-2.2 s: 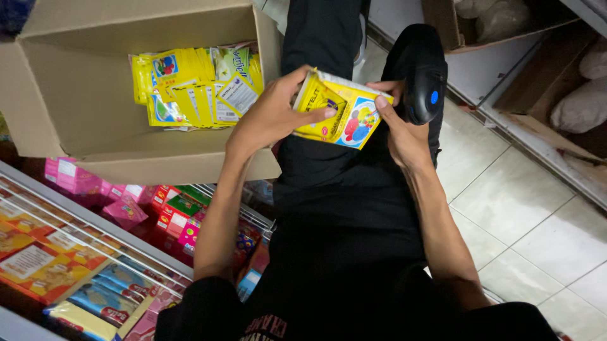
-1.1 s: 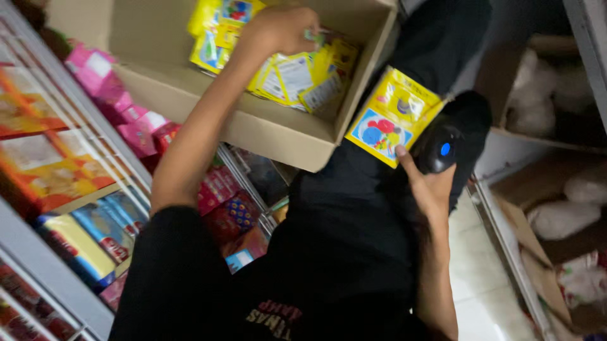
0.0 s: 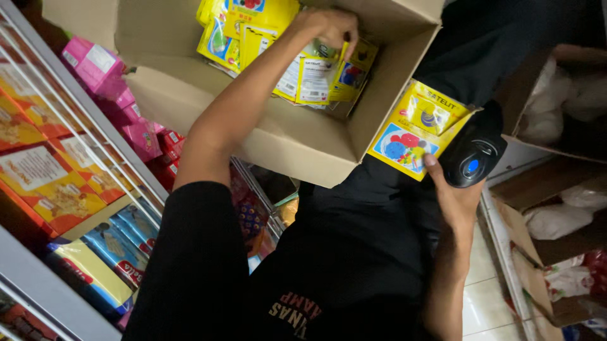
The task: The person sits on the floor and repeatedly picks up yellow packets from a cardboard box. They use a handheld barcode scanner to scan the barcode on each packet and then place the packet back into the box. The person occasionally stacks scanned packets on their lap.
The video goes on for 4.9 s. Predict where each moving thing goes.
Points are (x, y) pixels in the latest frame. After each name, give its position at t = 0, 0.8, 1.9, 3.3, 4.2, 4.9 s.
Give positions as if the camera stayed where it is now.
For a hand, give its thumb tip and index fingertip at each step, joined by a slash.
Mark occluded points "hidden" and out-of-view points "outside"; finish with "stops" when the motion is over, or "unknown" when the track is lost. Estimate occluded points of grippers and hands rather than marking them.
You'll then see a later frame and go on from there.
black handheld barcode scanner: (472, 159) (487, 204) (480, 186) (478, 181) (478, 180) (481, 173)
small yellow Satelit display carton: (417, 130) (420, 140) (420, 140) (415, 150) (416, 153) (421, 149)
yellow Satelit agar-agar packet: (353, 74) (401, 202) hidden hidden hidden hidden
light green Nutrijell packet: (321, 47) (380, 77) hidden hidden hidden hidden
left hand: (332, 48)/(346, 57) (381, 207)/(379, 187) (322, 91)/(325, 61) (303, 69)/(303, 60) (350, 86)/(344, 74) (361, 86)/(359, 67)
right hand: (428, 158)/(460, 142) (429, 200)/(453, 202) (431, 177)/(446, 172) (429, 175)/(447, 168) (431, 175)/(456, 164) (434, 171)/(462, 158)

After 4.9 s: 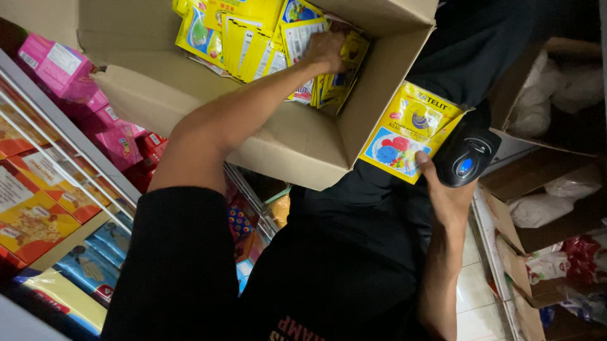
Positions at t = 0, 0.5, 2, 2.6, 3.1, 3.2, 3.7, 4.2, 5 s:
black handheld barcode scanner: (467, 158) (463, 158) (457, 151) (493, 189) (542, 230) (555, 240) (512, 245) (519, 213) (435, 142)
small yellow Satelit display carton: (411, 132) (408, 132) (407, 126) (501, 155) (501, 155) (501, 155) (501, 155) (501, 155) (412, 127)
yellow Satelit agar-agar packet: hidden hidden (298, 26) (417, 95) (511, 186) (511, 210) (499, 176) (472, 201) (413, 46)
left hand: (342, 63)/(340, 42) (336, 65)/(339, 50) (301, 4)/outside (374, 86)/(379, 99) (473, 218)/(532, 196) (486, 201)/(521, 191) (482, 173)/(514, 143) (457, 201)/(494, 199) (389, 57)/(402, 16)
right hand: (420, 156)/(447, 142) (417, 155)/(438, 143) (414, 151)/(440, 137) (437, 181)/(455, 158) (490, 210)/(510, 210) (520, 225)/(520, 220) (495, 243)/(474, 249) (473, 196)/(489, 197) (394, 150)/(405, 134)

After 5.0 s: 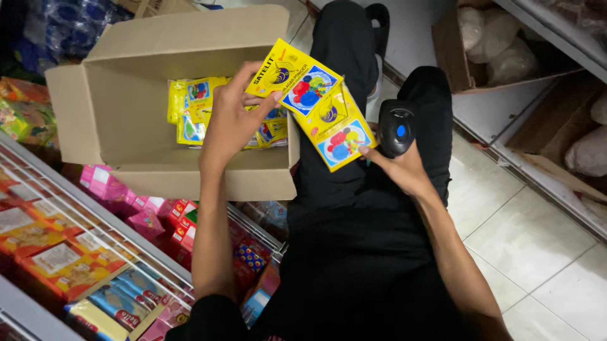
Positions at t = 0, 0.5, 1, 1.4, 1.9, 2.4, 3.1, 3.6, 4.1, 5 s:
black handheld barcode scanner: (396, 128) (409, 123) (413, 126) (415, 124) (419, 124) (419, 132) (436, 126) (435, 122) (411, 121) (433, 120)
small yellow Satelit display carton: (334, 128) (351, 128) (358, 132) (370, 144) (368, 136) (351, 138) (356, 116) (348, 129) (338, 123) (316, 116)
yellow Satelit agar-agar packet: (294, 78) (313, 90) (326, 91) (338, 109) (352, 123) hidden hidden hidden hidden hidden
yellow Satelit agar-agar packet: hidden hidden hidden hidden hidden hidden hidden hidden (301, 93) (257, 85)
left hand: (281, 93)/(274, 66) (312, 107)/(292, 51) (315, 107)/(332, 78) (325, 125)/(349, 87) (356, 140)/(365, 92) (338, 153)/(345, 117) (287, 88)/(276, 72) (310, 100)/(308, 90) (300, 116)/(313, 91) (244, 91)/(235, 69)
right hand: (361, 151)/(369, 133) (374, 147)/(386, 137) (373, 146)/(381, 128) (376, 147)/(379, 127) (374, 149)/(390, 140) (372, 156)/(379, 138) (392, 141)/(411, 120) (399, 133)/(427, 110) (377, 137)/(391, 126) (391, 128)/(403, 125)

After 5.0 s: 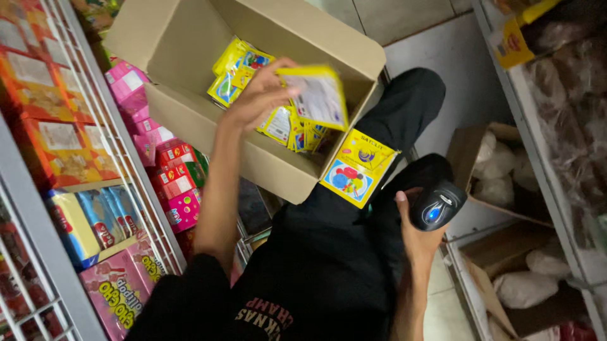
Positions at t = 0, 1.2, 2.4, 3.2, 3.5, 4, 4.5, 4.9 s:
black handheld barcode scanner: (436, 207) (458, 218) (428, 193) (383, 172) (393, 178) (419, 190) (430, 197) (436, 197)
small yellow Satelit display carton: (358, 169) (358, 169) (358, 169) (355, 156) (354, 165) (376, 174) (387, 188) (394, 187)
yellow Satelit agar-agar packet: (315, 97) (405, 170) (399, 127) (371, 101) (371, 103) (380, 110) (380, 128) (385, 132)
left hand: (301, 94)/(305, 73) (379, 158)/(387, 144) (366, 124)/(371, 109) (360, 130)/(362, 95) (364, 138)/(370, 89) (374, 150)/(378, 129) (376, 169)/(385, 143) (376, 152)/(380, 142)
right hand: (400, 194)/(410, 197) (416, 201)/(435, 200) (417, 183)/(409, 175) (351, 178)/(362, 165) (360, 185)/(371, 171) (383, 190)/(396, 185) (397, 197)/(403, 183) (400, 192)/(405, 181)

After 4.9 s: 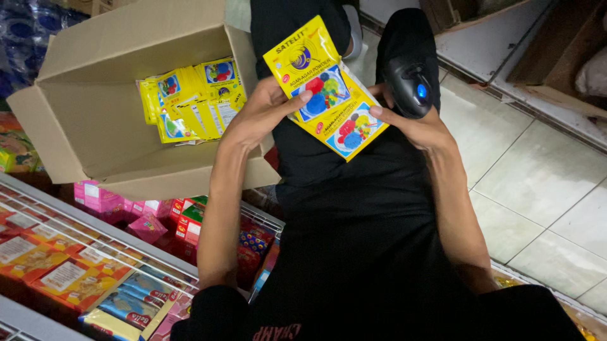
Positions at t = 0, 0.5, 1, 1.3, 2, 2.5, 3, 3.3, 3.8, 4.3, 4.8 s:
black handheld barcode scanner: (411, 87) (425, 90) (424, 103) (415, 103) (457, 92) (433, 102) (400, 100) (400, 103) (397, 87) (375, 88) (372, 87)
small yellow Satelit display carton: (347, 121) (369, 112) (384, 135) (372, 139) (375, 126) (338, 135) (310, 122) (324, 114) (309, 104) (301, 100) (300, 102)
yellow Satelit agar-agar packet: (307, 70) (339, 83) (344, 129) hidden hidden hidden hidden hidden hidden hidden hidden
yellow Satelit agar-agar packet: hidden hidden hidden hidden hidden hidden hidden hidden hidden (291, 72) (270, 80)
left hand: (311, 98)/(314, 81) (344, 111)/(333, 62) (351, 146)/(360, 116) (353, 140)/(352, 127) (350, 140)/(355, 92) (341, 139)/(322, 78) (320, 115)/(302, 69) (236, 78)/(229, 88) (284, 78)/(272, 72) (295, 88)/(290, 83) (266, 85)/(258, 72)
right hand: (371, 112)/(370, 94) (383, 107)/(386, 88) (385, 128)/(384, 108) (381, 130)/(378, 114) (405, 122)/(426, 109) (387, 140)/(402, 111) (356, 134)/(370, 103) (356, 126)/(376, 95) (359, 106)/(384, 84) (344, 112)/(351, 102) (344, 110)/(352, 108)

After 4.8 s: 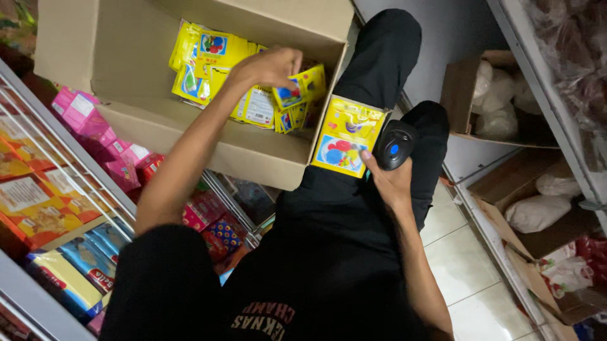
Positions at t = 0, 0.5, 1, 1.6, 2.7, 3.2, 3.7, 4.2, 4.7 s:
black handheld barcode scanner: (395, 146) (427, 162) (465, 162) (403, 202) (450, 156) (378, 134) (386, 129) (435, 143) (469, 165)
small yellow Satelit display carton: (348, 136) (371, 149) (371, 149) (371, 149) (371, 149) (341, 124) (346, 136) (389, 152) (428, 172)
yellow Satelit agar-agar packet: (300, 87) (347, 125) (418, 127) (424, 141) (373, 145) (350, 68) (353, 78) (369, 95) (403, 109)
left hand: (294, 90)/(291, 73) (322, 127)/(324, 86) (393, 149)/(395, 96) (408, 122)/(405, 114) (369, 201)/(380, 146) (335, 71)/(328, 47) (339, 95)/(345, 47) (353, 110)/(375, 101) (396, 135)/(416, 109)
right hand: (362, 153)/(368, 154) (379, 162)/(398, 140) (417, 157)/(431, 157) (403, 215)/(409, 202) (391, 159)/(417, 162) (340, 146)/(349, 144) (354, 144)/(367, 121) (405, 149)/(409, 148) (425, 168)/(438, 167)

